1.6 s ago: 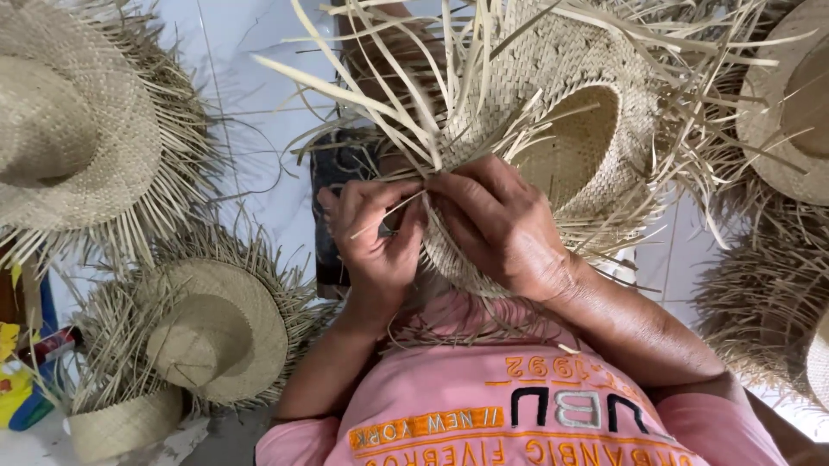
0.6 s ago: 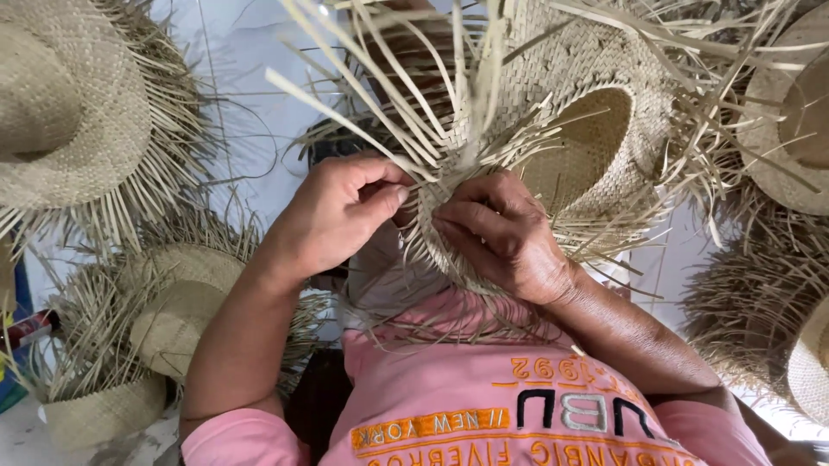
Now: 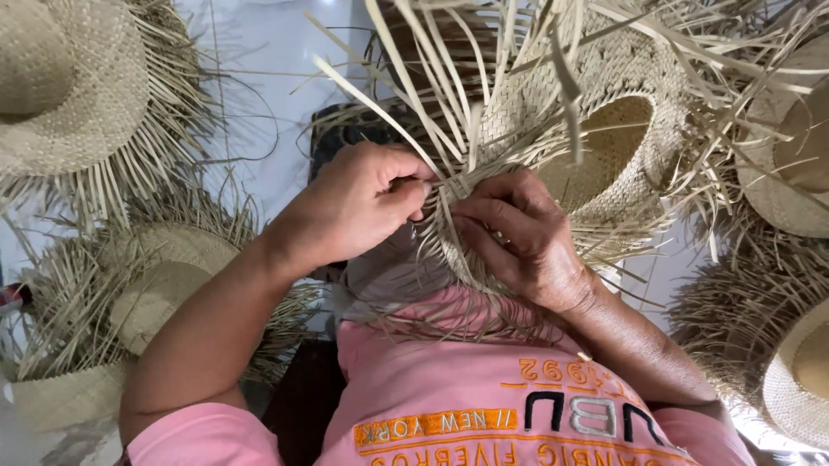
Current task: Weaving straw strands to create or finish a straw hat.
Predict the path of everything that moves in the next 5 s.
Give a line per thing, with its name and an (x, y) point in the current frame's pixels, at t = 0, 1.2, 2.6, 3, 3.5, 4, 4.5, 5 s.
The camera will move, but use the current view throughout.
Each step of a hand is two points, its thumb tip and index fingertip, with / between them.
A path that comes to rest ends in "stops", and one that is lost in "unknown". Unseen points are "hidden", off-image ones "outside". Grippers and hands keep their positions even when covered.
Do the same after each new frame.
partly woven straw hat: (576, 142) (580, 141) (580, 146) (582, 146) (599, 156) (584, 153) (561, 142) (548, 131)
left hand: (426, 193)/(439, 198) (454, 192)/(443, 209) (445, 170)/(450, 167) (449, 168)/(455, 167) (462, 175)/(463, 176) (431, 167)/(432, 161) (422, 144)/(425, 151) (418, 137)/(419, 152)
right hand: (462, 220)/(455, 211) (484, 176)/(491, 182) (467, 203)/(478, 192) (475, 194)/(480, 197) (482, 160)/(473, 175) (449, 158)/(439, 150) (435, 186)/(428, 178) (462, 160)/(460, 166)

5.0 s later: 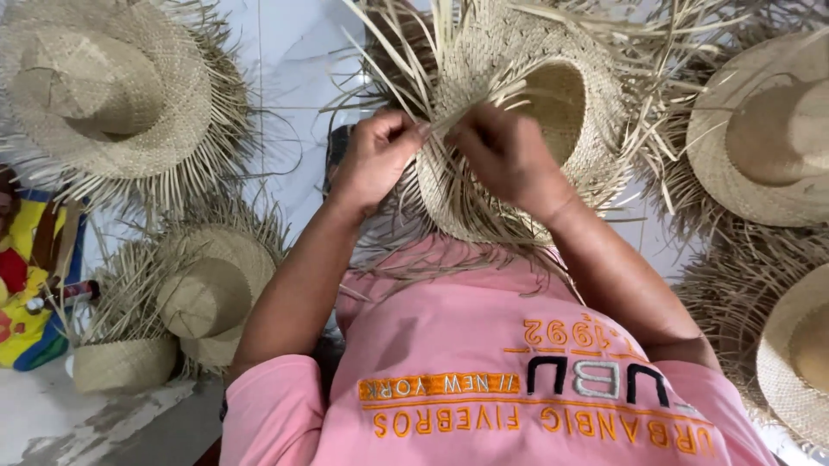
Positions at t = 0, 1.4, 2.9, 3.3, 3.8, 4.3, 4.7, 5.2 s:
left hand: (423, 130)/(424, 142) (428, 135)/(419, 130) (436, 131)/(423, 124) (429, 138)/(426, 133) (432, 133)/(442, 136) (414, 146)/(413, 144) (409, 144)/(412, 150) (420, 148)/(422, 148)
right hand: (457, 136)/(456, 144) (436, 121)/(436, 118) (422, 200)/(428, 197) (438, 173)/(434, 163) (440, 154)/(439, 133) (437, 158)/(433, 149) (436, 165)/(432, 157) (431, 150)/(433, 159)

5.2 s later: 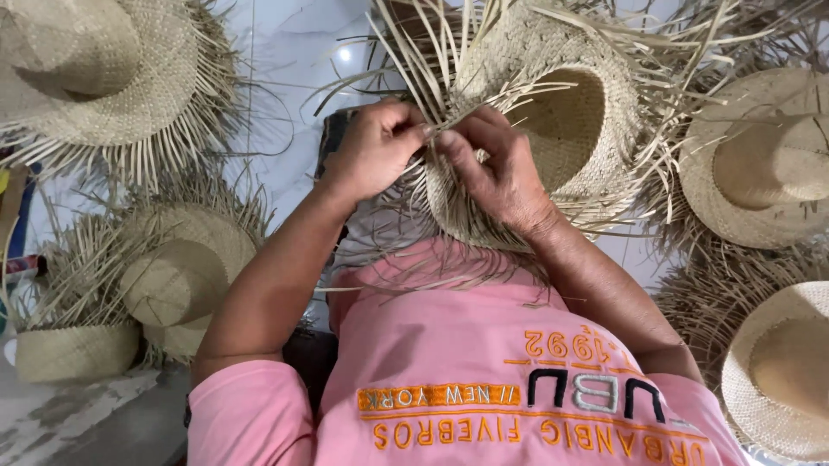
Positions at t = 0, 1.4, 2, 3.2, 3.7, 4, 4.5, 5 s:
partly woven straw hat: (541, 123) (542, 125) (554, 127) (559, 128) (551, 129) stops
left hand: (426, 136)/(428, 137) (425, 138)/(421, 135) (430, 140)/(431, 135) (436, 136)/(437, 124) (440, 131)/(436, 134) (439, 127)/(433, 137) (449, 132)/(451, 131) (439, 140)/(435, 125)
right hand: (445, 140)/(443, 150) (565, 55)/(567, 60) (449, 160)/(448, 151) (449, 109)/(446, 104) (457, 161)/(454, 158) (465, 137)/(470, 155) (460, 106)/(452, 124) (460, 124)/(450, 112)

